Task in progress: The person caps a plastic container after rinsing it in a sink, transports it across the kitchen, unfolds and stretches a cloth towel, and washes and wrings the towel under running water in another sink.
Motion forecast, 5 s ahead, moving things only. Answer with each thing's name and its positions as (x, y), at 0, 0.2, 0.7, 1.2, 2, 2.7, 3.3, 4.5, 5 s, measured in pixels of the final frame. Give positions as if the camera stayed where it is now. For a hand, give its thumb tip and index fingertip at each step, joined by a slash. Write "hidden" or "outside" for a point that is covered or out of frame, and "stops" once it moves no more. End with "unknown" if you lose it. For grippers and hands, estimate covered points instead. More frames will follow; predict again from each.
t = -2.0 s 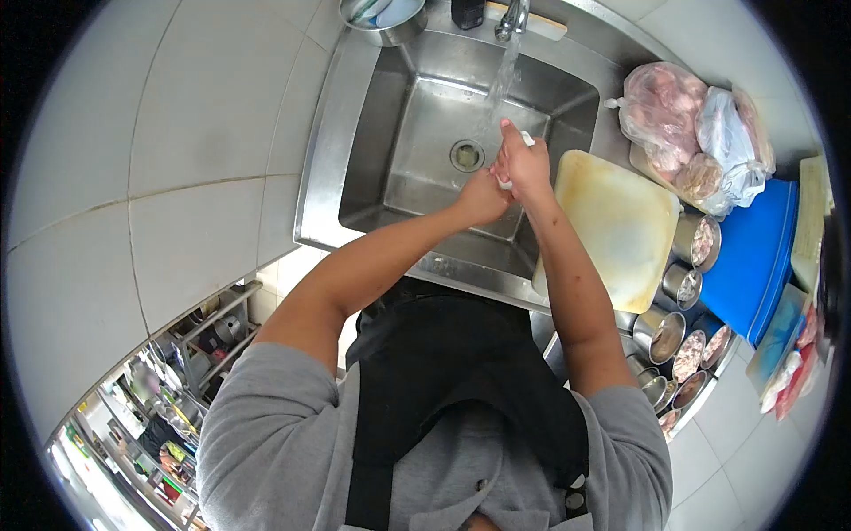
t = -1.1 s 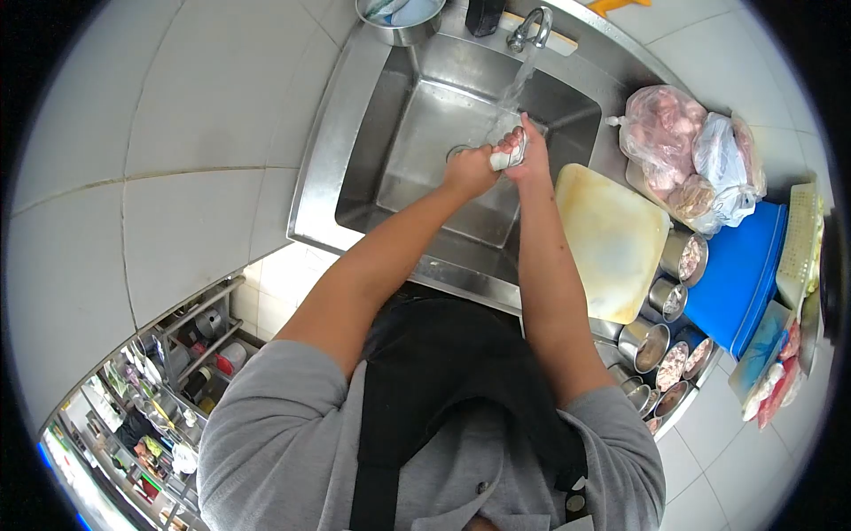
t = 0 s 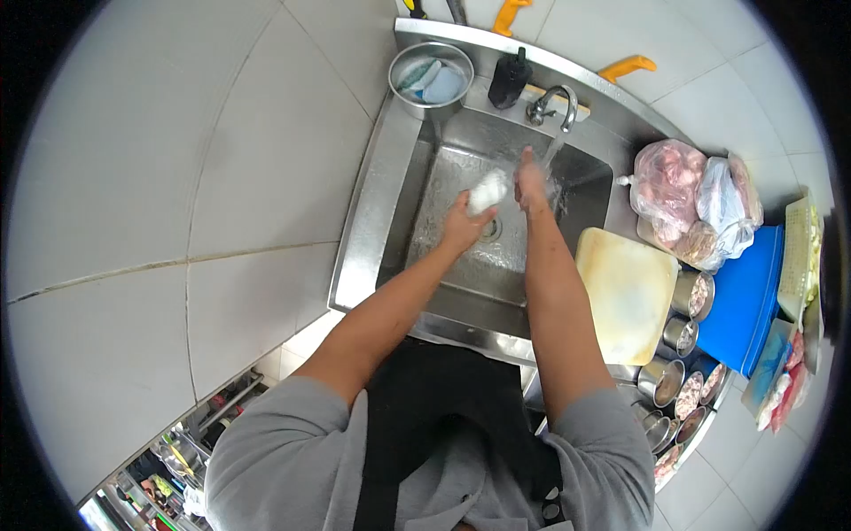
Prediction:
white cloth towel: (488, 191) (520, 171) (554, 179) (494, 182) (466, 151) (483, 133) (493, 99) (492, 108) (493, 109)
left hand: (495, 209)/(480, 194) (524, 171)/(512, 180) (562, 184)/(557, 178) (486, 156)/(485, 165) (450, 145)/(433, 142) (522, 115)/(527, 96) (504, 60)/(526, 63) (506, 68)/(526, 68) (501, 71)/(519, 73)
right hand: (522, 156)/(514, 167) (523, 164)/(513, 169) (556, 164)/(547, 160) (507, 193)/(509, 190) (496, 98)/(495, 101) (518, 33)/(522, 41) (512, 53)/(512, 56) (515, 42)/(522, 46) (516, 41)/(526, 48)

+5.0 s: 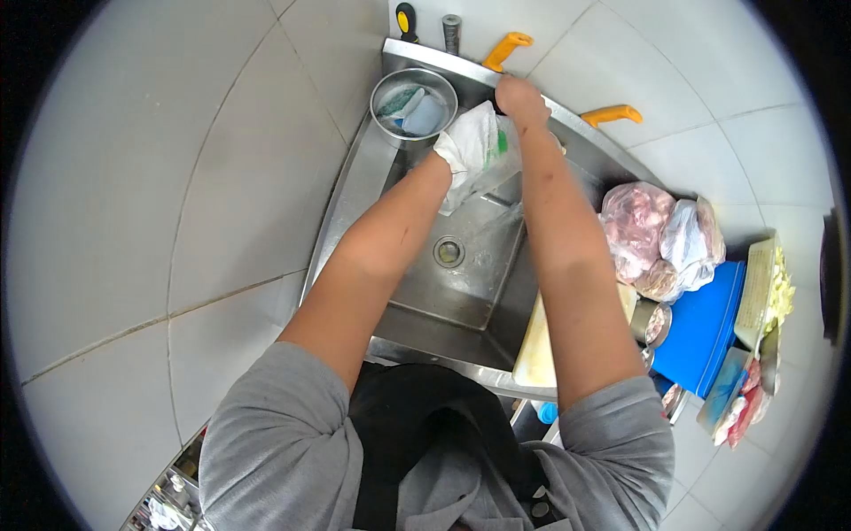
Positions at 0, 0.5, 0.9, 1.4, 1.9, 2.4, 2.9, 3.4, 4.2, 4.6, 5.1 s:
white cloth towel: (475, 149) (421, 186) (418, 253) (409, 248) (430, 281) (428, 275) (436, 277) (448, 263) (488, 279) (482, 267) (476, 283)
left hand: (487, 110)/(506, 114) (458, 175)/(467, 156) (406, 207)/(428, 197) (410, 242)/(422, 229) (432, 250)/(441, 252) (453, 278)/(456, 268) (441, 243)/(453, 244) (437, 249)/(453, 253) (496, 280)/(493, 280) (436, 265)/(429, 256) (478, 246)/(486, 248)
right hand: (508, 80)/(515, 86) (468, 169)/(494, 143) (428, 215)/(433, 198) (475, 242)/(445, 244) (448, 243)/(429, 247) (466, 234)/(443, 241) (449, 240)/(426, 251) (467, 250)/(453, 254) (509, 272)/(498, 251) (530, 267)/(521, 261) (480, 251)/(477, 253)

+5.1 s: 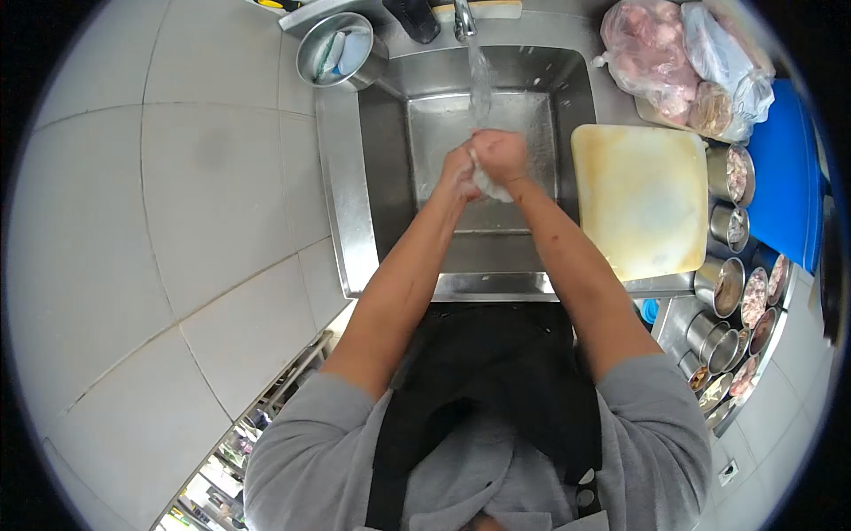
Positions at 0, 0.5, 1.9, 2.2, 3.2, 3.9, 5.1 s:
white cloth towel: (487, 181) (454, 167) (479, 176) (479, 159) (487, 162) (469, 150) (477, 149)
left hand: (472, 141)/(487, 139) (460, 140)/(476, 141) (476, 144)/(484, 151) (466, 150)/(466, 152) (490, 146)/(491, 143) (453, 134)/(451, 143) (471, 124)/(468, 119)
right hand: (468, 144)/(471, 148) (469, 134)/(473, 143) (481, 137)/(489, 147) (475, 144)/(481, 146) (480, 123)/(485, 129) (496, 155)/(497, 146) (464, 108)/(481, 114)

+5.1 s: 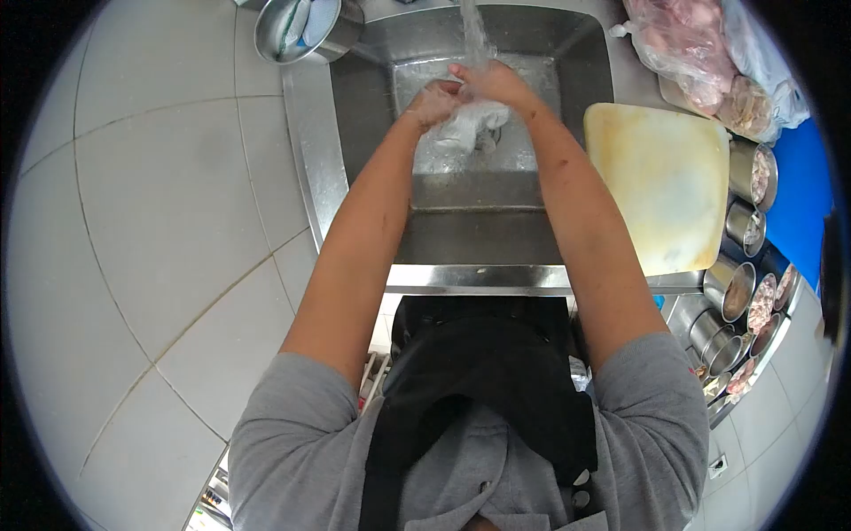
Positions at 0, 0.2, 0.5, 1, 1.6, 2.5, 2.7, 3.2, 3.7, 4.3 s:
white cloth towel: (471, 125) (470, 100) (478, 81) (478, 100) (476, 85) (473, 113) (471, 92) (468, 102) (466, 112) (450, 80)
left hand: (464, 96)/(460, 89) (459, 87)/(455, 91) (445, 72)/(461, 73) (470, 74)/(483, 72) (413, 75)/(429, 81) (471, 100)/(460, 90) (451, 82)/(444, 75) (458, 74)/(476, 72) (462, 101)/(464, 100) (413, 49)/(444, 46)
right hand: (454, 79)/(476, 84) (486, 107)/(497, 86) (507, 56)/(508, 52) (476, 74)/(484, 79) (510, 50)/(501, 48) (460, 84)/(481, 83) (503, 98)/(518, 90) (466, 90)/(466, 89) (469, 65)/(476, 64) (437, 90)/(434, 83)

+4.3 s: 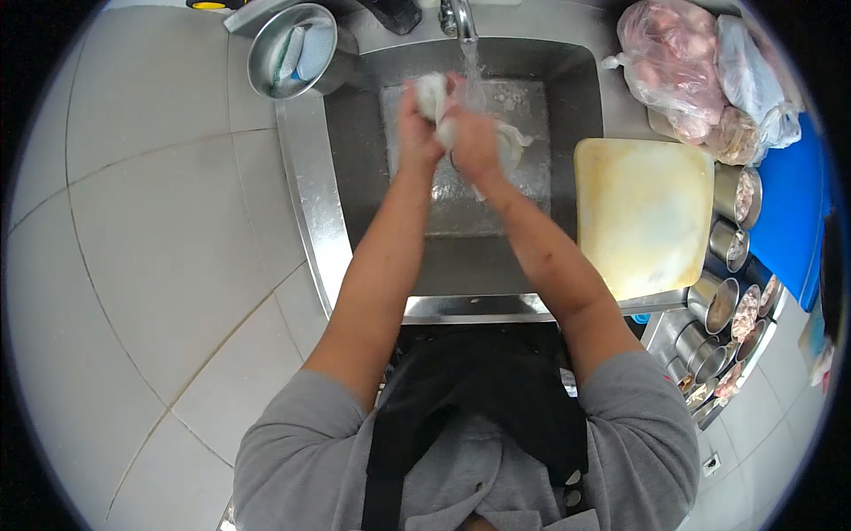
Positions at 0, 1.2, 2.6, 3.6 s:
white cloth towel: (445, 122) (469, 117) (453, 131) (449, 143)
left hand: (409, 87)/(440, 85) (427, 141)/(425, 138) (408, 139)/(412, 133) (406, 117)/(403, 121)
right hand: (434, 135)/(430, 126) (527, 89)/(510, 85) (508, 92)/(484, 92) (499, 137)/(504, 122)

